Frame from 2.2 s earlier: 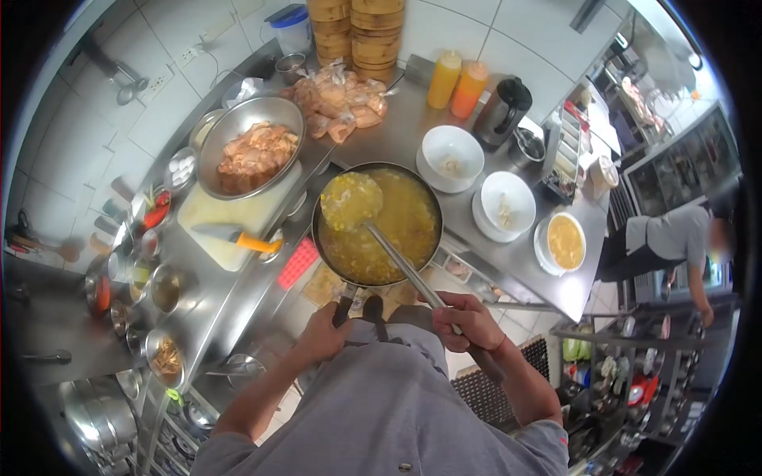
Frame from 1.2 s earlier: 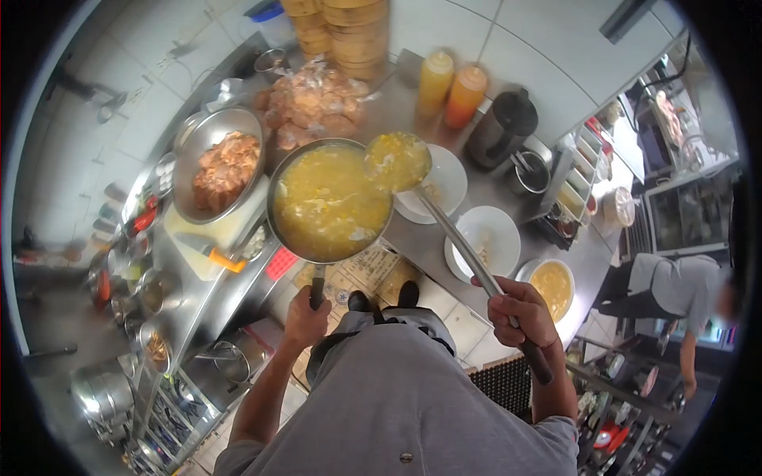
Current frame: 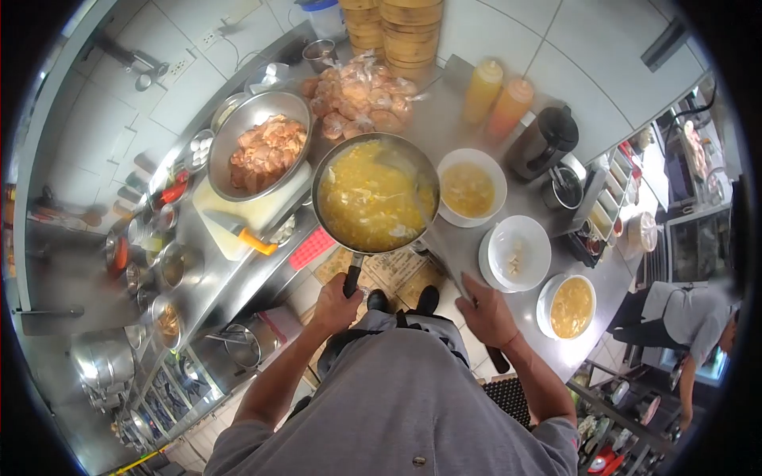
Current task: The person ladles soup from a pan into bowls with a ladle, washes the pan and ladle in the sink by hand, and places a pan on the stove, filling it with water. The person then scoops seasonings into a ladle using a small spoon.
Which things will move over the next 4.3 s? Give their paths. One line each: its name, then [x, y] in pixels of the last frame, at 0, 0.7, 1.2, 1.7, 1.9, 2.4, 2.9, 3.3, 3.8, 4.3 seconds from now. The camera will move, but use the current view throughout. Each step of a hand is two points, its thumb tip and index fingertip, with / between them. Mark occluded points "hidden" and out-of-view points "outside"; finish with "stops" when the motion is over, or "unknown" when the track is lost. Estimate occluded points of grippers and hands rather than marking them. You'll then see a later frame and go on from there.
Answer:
red frying pan with black handle: [374, 196] [383, 194] [379, 198] [375, 207] [375, 216] [373, 246] [405, 271] [444, 275] [430, 281] [423, 281]
long steel ladle: [443, 255] [464, 251] [506, 252] [505, 251] [477, 270] [401, 342] [462, 363] [542, 356] [547, 339] [537, 325]
left hand: [360, 291]/[352, 289] [365, 292]/[357, 290] [358, 296]/[350, 295] [348, 305]/[341, 303] [343, 309]/[336, 309] [338, 333]/[329, 328] [376, 366]/[369, 362] [410, 369]/[401, 366] [401, 373]/[394, 372] [382, 368]/[373, 364]
right hand: [464, 295]/[467, 272] [501, 313]/[482, 295] [503, 302]/[503, 280] [495, 315]/[505, 287] [480, 346]/[488, 313] [431, 397]/[420, 380] [487, 414]/[473, 395] [554, 415]/[542, 394] [535, 380]/[534, 364] [515, 393]/[529, 371]

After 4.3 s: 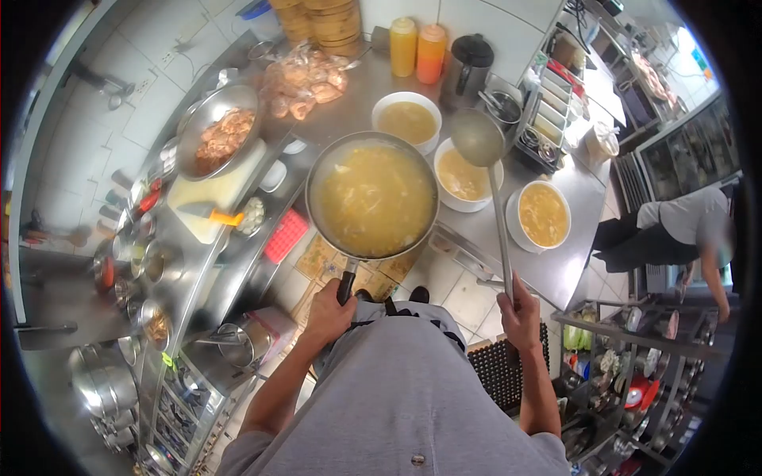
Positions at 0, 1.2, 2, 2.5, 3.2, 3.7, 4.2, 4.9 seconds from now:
red frying pan with black handle: [371, 199] [392, 186] [393, 188] [400, 184] [360, 162] [343, 138] stops
long steel ladle: [499, 217] [472, 250] [508, 232] [493, 219] [382, 209] [422, 148] [464, 142] [458, 126]
left hand: [351, 296]/[343, 296] [368, 288]/[360, 285] [370, 290]/[361, 290] [379, 284]/[370, 283] [329, 259]/[320, 256] [340, 234]/[329, 234] [354, 236]/[347, 242] [361, 238]/[353, 243]
right hand: [502, 298]/[510, 270] [499, 316]/[483, 293] [507, 284]/[517, 257] [503, 295]/[506, 264] [418, 265]/[404, 253] [471, 193]/[449, 185] [487, 176]/[475, 166] [498, 186]/[489, 160]

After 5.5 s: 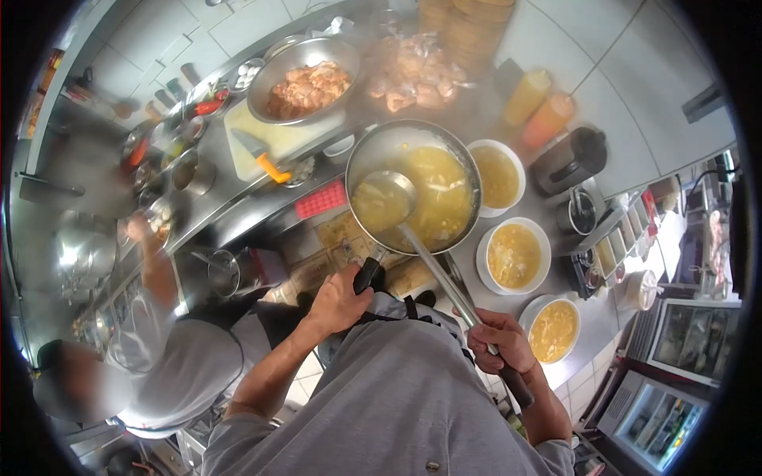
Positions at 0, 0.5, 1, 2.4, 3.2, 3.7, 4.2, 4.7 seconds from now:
red frying pan with black handle: [412, 190] [438, 219] [429, 242] [420, 310] [429, 282] [426, 283] [426, 273] [418, 274]
long steel ladle: [436, 269] [499, 305] [527, 346] [474, 385] [541, 347] [541, 339] [490, 333] [473, 356]
left hand: [368, 290]/[358, 282] [393, 326]/[386, 323] [375, 332]/[368, 329] [392, 394]/[381, 389] [393, 369]/[382, 364] [388, 371]/[380, 361] [380, 359]/[370, 346] [375, 359]/[366, 346]
right hand: [476, 328]/[458, 315] [526, 380]/[510, 357] [505, 392]/[512, 370] [499, 423]/[488, 414] [534, 388]/[536, 366] [521, 383]/[538, 364] [499, 373]/[508, 347] [482, 405]/[481, 389]

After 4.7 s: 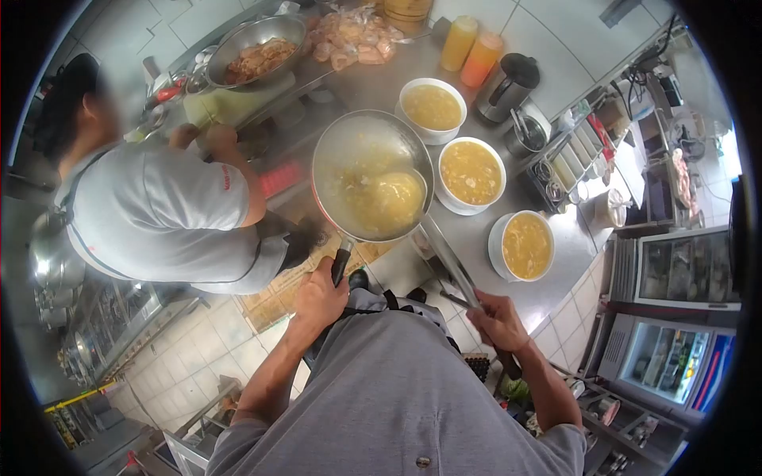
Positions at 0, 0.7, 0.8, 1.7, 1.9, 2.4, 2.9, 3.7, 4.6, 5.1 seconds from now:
red frying pan with black handle: [371, 180] [387, 144] [390, 142] [383, 219] [382, 228] [370, 243] [359, 261] [391, 259] [403, 284] [338, 359]
long steel ladle: [446, 259] [480, 183] [502, 164] [492, 145] [489, 149] [480, 226] [445, 284] [499, 290] [538, 247] [391, 330]
left hand: [343, 279]/[331, 268] [379, 248]/[366, 248] [388, 246]/[375, 247] [394, 325]/[387, 327] [391, 333]/[384, 335] [372, 335]/[361, 335] [362, 349]/[351, 342] [397, 350]/[387, 354] [429, 368]/[421, 371] [398, 414]/[393, 413]
right hand: [470, 312]/[465, 299] [535, 236]/[507, 227] [548, 207]/[522, 198] [504, 179]/[499, 159] [499, 182]/[496, 158] [509, 281]/[499, 260] [474, 329]/[472, 306] [534, 333]/[515, 322] [572, 291]/[555, 279] [458, 334]/[434, 324]

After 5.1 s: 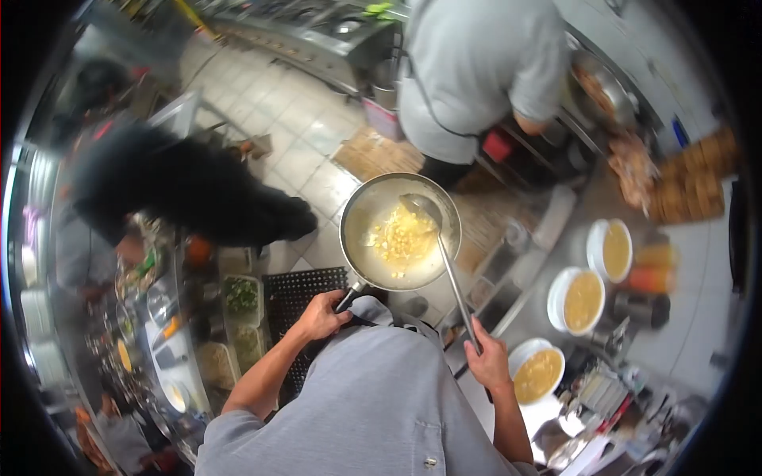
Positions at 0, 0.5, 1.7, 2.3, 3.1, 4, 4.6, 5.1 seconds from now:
red frying pan with black handle: [399, 233] [303, 148] [207, 288] [202, 402] [184, 432] [186, 451] [176, 447] [201, 445]
long steel ladle: [452, 276] [355, 159] [212, 233] [204, 340] [131, 389] [157, 403] [169, 448] [164, 394]
left hand: [352, 315]/[348, 310] [292, 227]/[292, 221] [264, 290]/[265, 296] [240, 384]/[246, 392] [207, 417]/[212, 419] [223, 459]/[225, 462] [216, 458]/[215, 461] [239, 455]/[241, 457]
right hand: [467, 342]/[475, 314] [396, 204]/[383, 175] [238, 196]/[226, 204] [207, 311]/[210, 313] [126, 368]/[131, 373] [162, 386]/[156, 385] [167, 436]/[172, 440] [173, 383]/[163, 382]

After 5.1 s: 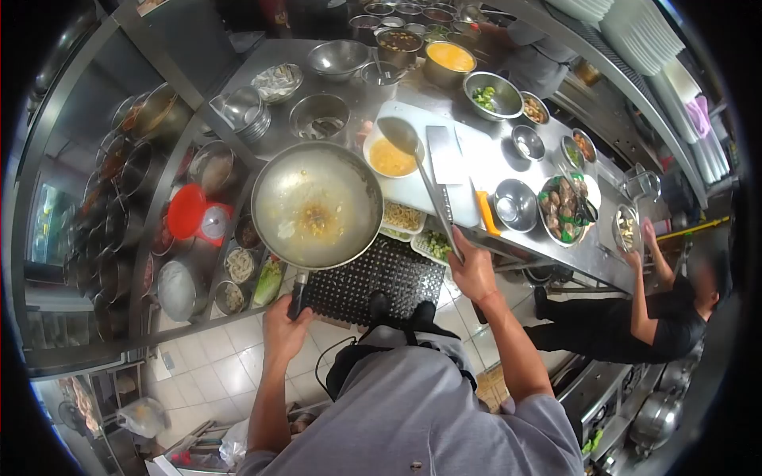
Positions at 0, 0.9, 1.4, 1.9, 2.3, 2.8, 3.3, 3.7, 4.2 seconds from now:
red frying pan with black handle: [317, 208] [477, 344] [552, 409] [585, 406] [609, 377] [665, 303] [670, 265] [672, 259] [649, 256]
long steel ladle: [433, 202] [491, 390] [538, 433] [580, 425] [597, 400] [668, 327] [680, 273] [683, 255] [681, 248]
left hand: [308, 313]/[302, 308] [433, 364]/[429, 361] [526, 412]/[521, 410] [570, 407]/[566, 404] [597, 384]/[594, 383] [654, 321]/[650, 326] [664, 285]/[663, 290] [670, 280]/[669, 282] [647, 267]/[648, 268]
right hand: [453, 256]/[456, 224] [482, 409]/[479, 411] [530, 441]/[526, 439] [572, 431]/[574, 427] [593, 411]/[593, 403] [661, 347]/[666, 335] [681, 296]/[681, 283] [686, 271]/[684, 261] [684, 258]/[681, 249]

